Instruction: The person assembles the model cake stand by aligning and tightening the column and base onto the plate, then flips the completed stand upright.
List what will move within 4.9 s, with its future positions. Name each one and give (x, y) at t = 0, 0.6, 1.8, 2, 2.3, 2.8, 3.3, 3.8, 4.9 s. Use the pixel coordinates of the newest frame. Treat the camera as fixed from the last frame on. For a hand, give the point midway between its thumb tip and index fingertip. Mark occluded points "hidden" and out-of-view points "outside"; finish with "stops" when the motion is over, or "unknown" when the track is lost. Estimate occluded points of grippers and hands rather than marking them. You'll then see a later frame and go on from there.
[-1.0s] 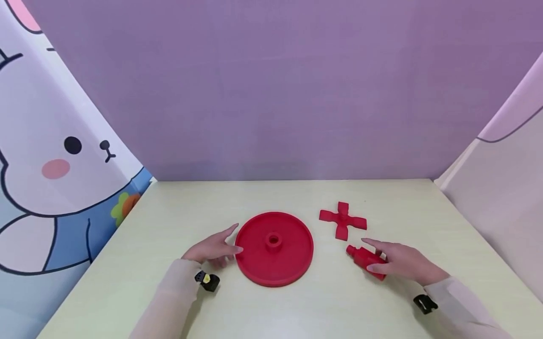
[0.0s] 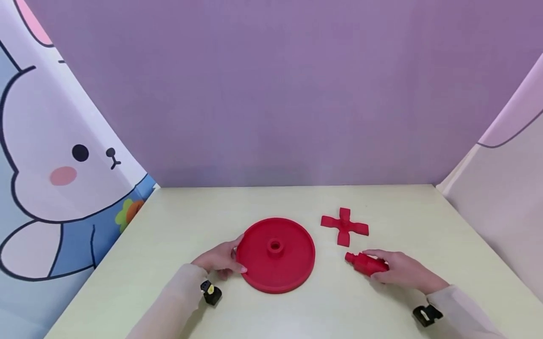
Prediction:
red cylindrical column: (367, 265) (359, 261) (335, 249) (332, 248) (325, 247) (311, 244) (302, 242) (295, 242) (287, 231)
right hand: (366, 267) (358, 263) (334, 250) (331, 249) (323, 249) (310, 247) (302, 245) (296, 246) (284, 227)

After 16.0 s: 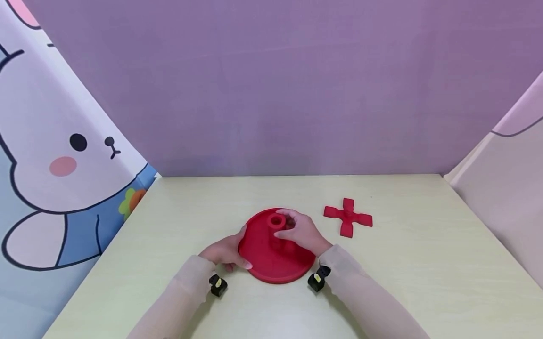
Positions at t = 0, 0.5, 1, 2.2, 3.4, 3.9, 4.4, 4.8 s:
right hand: (273, 223) (272, 224) (300, 216) (356, 220) (359, 225) (357, 224) (356, 221) (356, 218)

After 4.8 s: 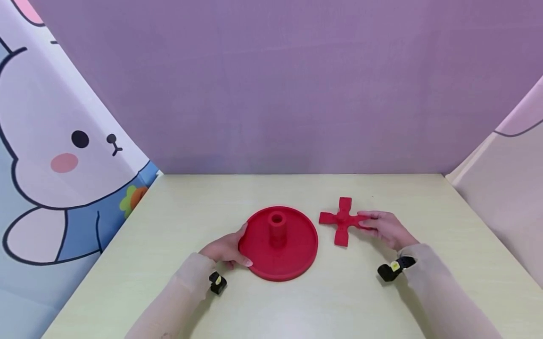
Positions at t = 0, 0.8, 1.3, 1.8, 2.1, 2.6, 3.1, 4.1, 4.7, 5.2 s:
red cross-shaped base: (343, 220) (337, 207) (322, 204) (307, 201) (296, 200) (284, 201) (284, 204) (276, 211) stops
right hand: (357, 218) (353, 209) (336, 207) (319, 204) (309, 203) (296, 207) (291, 213) (286, 225) (287, 233) (298, 213)

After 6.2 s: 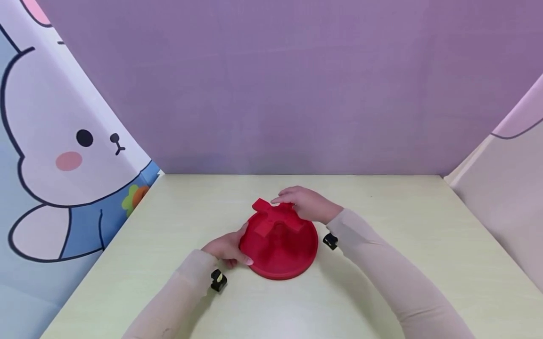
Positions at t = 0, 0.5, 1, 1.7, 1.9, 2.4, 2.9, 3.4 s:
right hand: (280, 208) (279, 214) (280, 216) (277, 223) (275, 221) (278, 214) (279, 222) (279, 220)

